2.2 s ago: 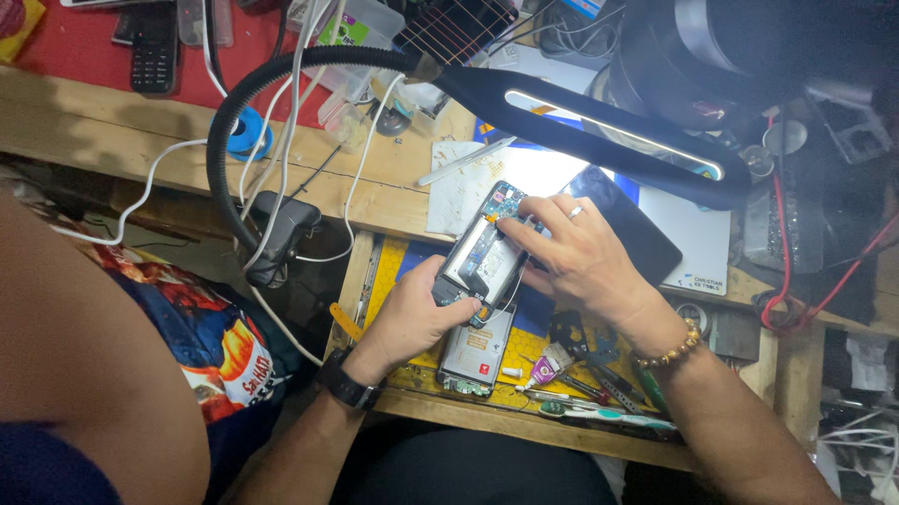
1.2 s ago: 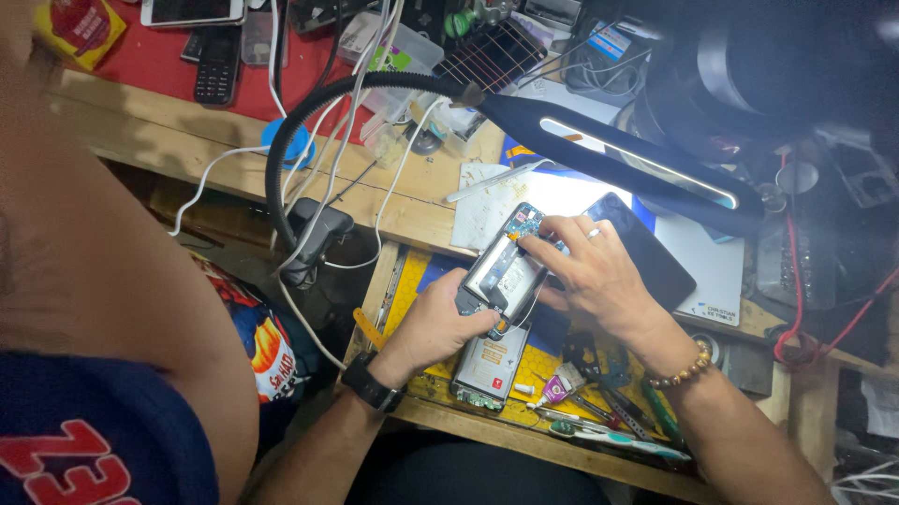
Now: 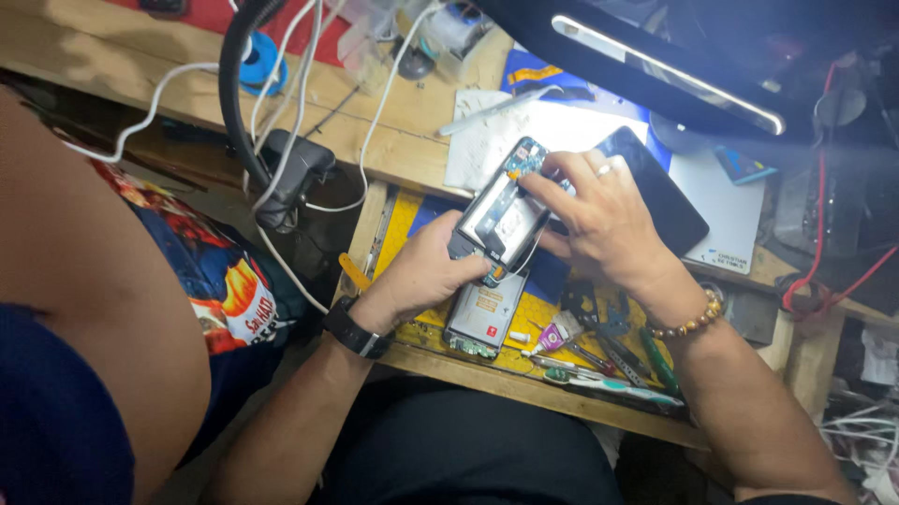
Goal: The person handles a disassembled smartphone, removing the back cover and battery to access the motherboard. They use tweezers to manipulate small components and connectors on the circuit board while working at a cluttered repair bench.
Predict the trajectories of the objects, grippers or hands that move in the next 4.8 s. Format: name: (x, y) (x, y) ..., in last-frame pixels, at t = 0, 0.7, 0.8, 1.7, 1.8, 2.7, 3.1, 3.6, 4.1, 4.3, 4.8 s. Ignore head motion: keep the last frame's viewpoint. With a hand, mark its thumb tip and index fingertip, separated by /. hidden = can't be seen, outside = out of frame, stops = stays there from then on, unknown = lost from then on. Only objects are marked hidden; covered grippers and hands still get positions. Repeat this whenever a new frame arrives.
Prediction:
opened smartphone with blue circuit board: (506, 210) (505, 207) (506, 208) (505, 208) (506, 208) (515, 207) (514, 204) (504, 202) (502, 201) (490, 181) (485, 168)
left hand: (488, 257)/(488, 229) (482, 251)/(485, 233) (483, 250)/(484, 232) (483, 251)/(484, 232) (483, 248)/(486, 229) (494, 256)/(489, 237) (494, 254)/(491, 235) (492, 257)/(491, 234) (486, 257)/(485, 237) (481, 238)/(479, 216) (478, 227)/(471, 210)
right hand: (540, 234)/(525, 177) (539, 230)/(525, 175) (539, 231)/(524, 174) (540, 234)/(523, 174) (540, 234)/(524, 174) (568, 245)/(577, 216) (542, 242)/(546, 225) (518, 171)/(526, 168) (539, 204)/(554, 213) (480, 304)/(488, 300) (442, 281)/(431, 289)

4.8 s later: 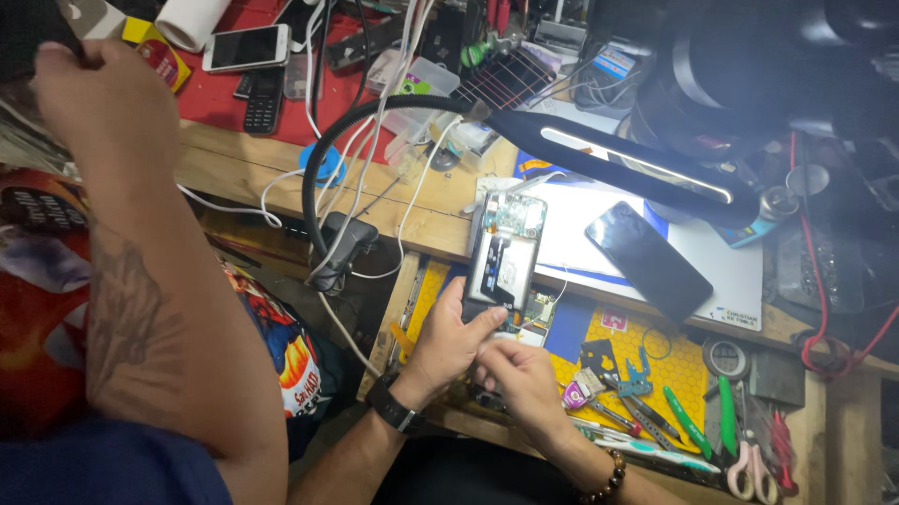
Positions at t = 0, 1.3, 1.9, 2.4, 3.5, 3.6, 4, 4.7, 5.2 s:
opened smartphone with blue circuit board: (504, 258) (533, 263) (532, 265) (530, 264) (530, 265) (531, 265) (531, 266) (531, 268) (521, 266)
left hand: (501, 307)/(495, 293) (524, 306)/(529, 291) (529, 307)/(525, 291) (531, 309)/(523, 294) (529, 309)/(527, 291) (530, 309)/(526, 291) (529, 310)/(526, 290) (528, 312)/(525, 292) (547, 323)/(538, 293)
right hand: (473, 358)/(463, 367) (541, 333)/(548, 310) (537, 335)/(540, 310) (532, 334)/(538, 311) (543, 334)/(551, 316) (543, 333)/(550, 317) (543, 336)/(549, 319) (532, 346)/(557, 315) (558, 332)/(567, 313)

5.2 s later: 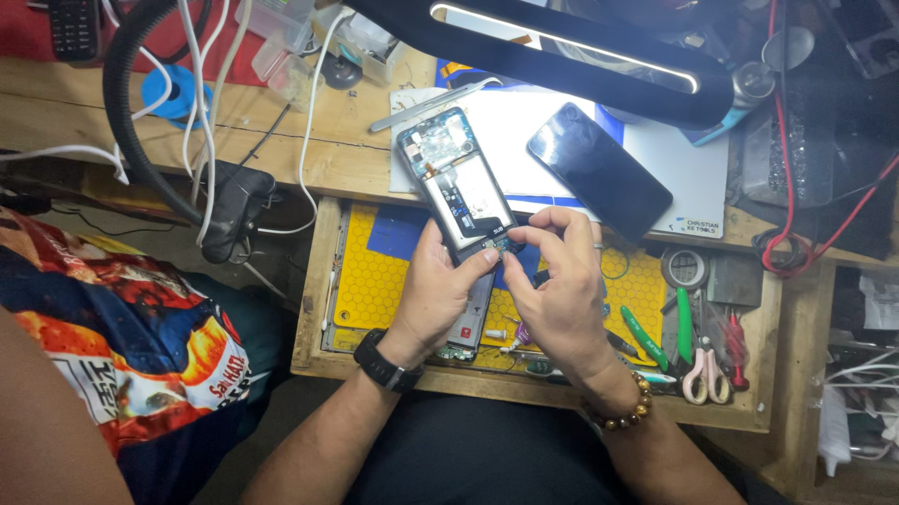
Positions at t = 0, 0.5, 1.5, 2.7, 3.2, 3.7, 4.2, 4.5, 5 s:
opened smartphone with blue circuit board: (455, 187) (438, 217) (441, 212) (454, 246) (480, 327) (475, 329) (476, 330) (478, 332) (475, 338)
left hand: (493, 249)/(481, 215) (502, 260)/(497, 248) (506, 280)/(485, 223) (383, 271)/(448, 257) (476, 288)/(489, 276) (488, 303)/(487, 277) (486, 300)/(489, 276) (490, 305)/(491, 287) (485, 298)/(490, 288)
right hand: (505, 259)/(513, 236) (501, 252)/(512, 240) (514, 267)/(504, 245) (540, 256)/(529, 227) (525, 261)/(510, 245) (503, 294)/(500, 254) (502, 293)/(499, 257) (500, 290)/(501, 262) (496, 295)/(498, 269)

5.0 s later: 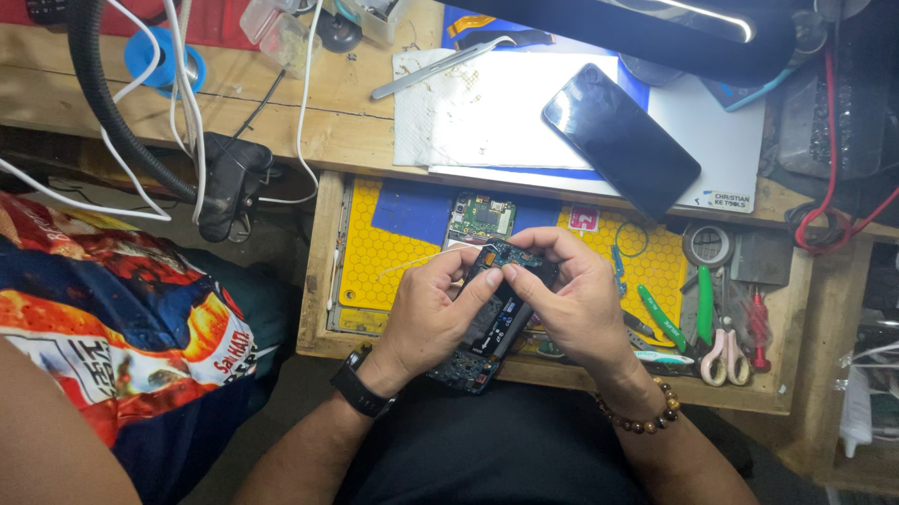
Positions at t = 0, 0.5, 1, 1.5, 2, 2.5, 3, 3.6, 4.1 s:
opened smartphone with blue circuit board: (486, 316) (485, 317) (485, 318) (484, 324) (490, 321) (499, 322) (492, 319) (514, 203) (508, 233)
left hand: (497, 274)/(501, 264) (491, 275)/(498, 269) (492, 275)/(497, 271) (492, 276)/(497, 272) (496, 273)/(503, 274) (499, 261)/(500, 279) (477, 285)/(490, 299) (497, 251)/(503, 211) (488, 234)/(498, 202)
right hand: (508, 270)/(509, 243) (503, 277)/(502, 258) (504, 281)/(501, 262) (502, 282)/(501, 262) (508, 274)/(502, 262) (508, 267)/(507, 261) (517, 267)/(512, 265) (606, 218)/(594, 210) (550, 242)/(553, 202)

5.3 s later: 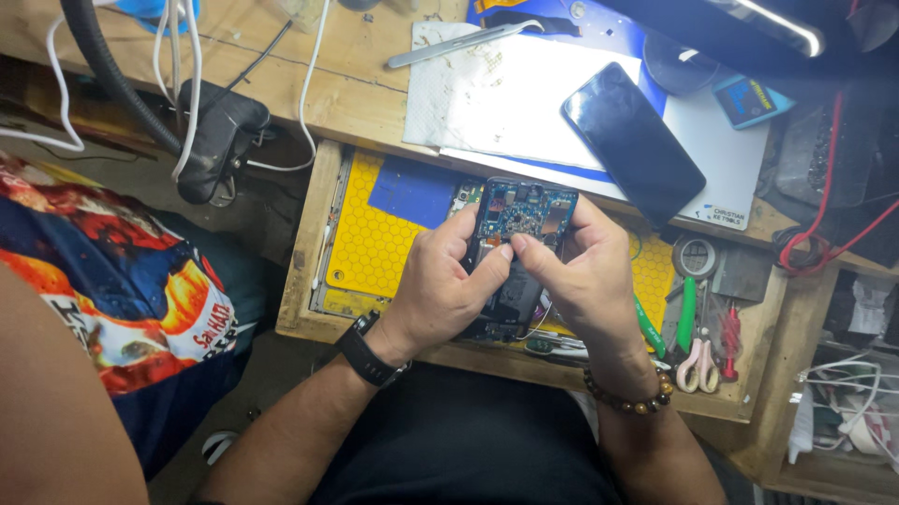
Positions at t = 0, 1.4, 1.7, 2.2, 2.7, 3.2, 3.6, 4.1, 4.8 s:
opened smartphone with blue circuit board: (513, 261) (511, 267) (515, 260) (500, 212) (417, 156) (400, 105) (425, 117) (428, 126) (457, 141)
black phone screen panel: (632, 143) (632, 143) (632, 143) (632, 143) (629, 145) (582, 248) (448, 280) (415, 267) (399, 273)
left hand: (510, 247)/(517, 221) (499, 241)/(518, 222) (493, 231)/(519, 216) (466, 185)/(496, 167) (365, 137)/(388, 122) (340, 95)/(366, 81) (368, 102)/(391, 84) (369, 107)/(392, 94) (406, 123)/(425, 116)
right hand: (518, 237)/(519, 207) (523, 231)/(515, 210) (528, 220)/(522, 206) (646, 217)/(708, 180) (618, 203)/(678, 134) (585, 309)/(622, 227) (463, 333)/(493, 250) (404, 321)/(427, 236) (389, 337)/(415, 250)

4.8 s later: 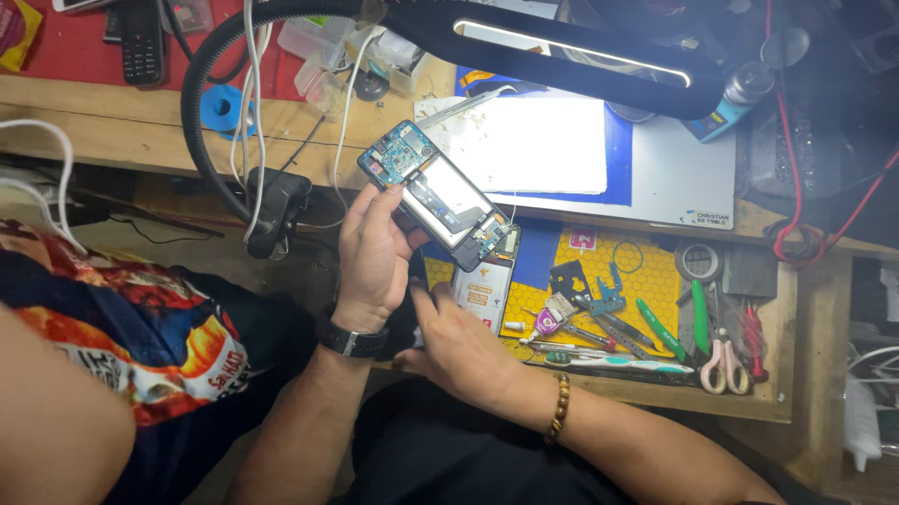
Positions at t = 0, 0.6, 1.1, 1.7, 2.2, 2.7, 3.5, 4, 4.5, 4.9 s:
opened smartphone with blue circuit board: (434, 194) (446, 187) (492, 180) (503, 177) stops
black phone screen panel: (407, 309) (383, 277) stops
left hand: (391, 186)/(407, 179) (408, 189)/(416, 163) (463, 193)/(460, 161) (444, 190)/(441, 160) (453, 195)/(441, 159) (448, 194)/(437, 165) (477, 193)/(470, 177) (549, 203)/(548, 178) stops
right hand: (402, 365)/(417, 286) (433, 326)/(436, 299) (522, 233)/(555, 175) (545, 219)/(571, 153) (544, 214)/(573, 149) (550, 209)/(581, 144) (578, 172)/(569, 153) (574, 174)/(560, 155) (563, 170)/(557, 162) (560, 166)/(564, 161)

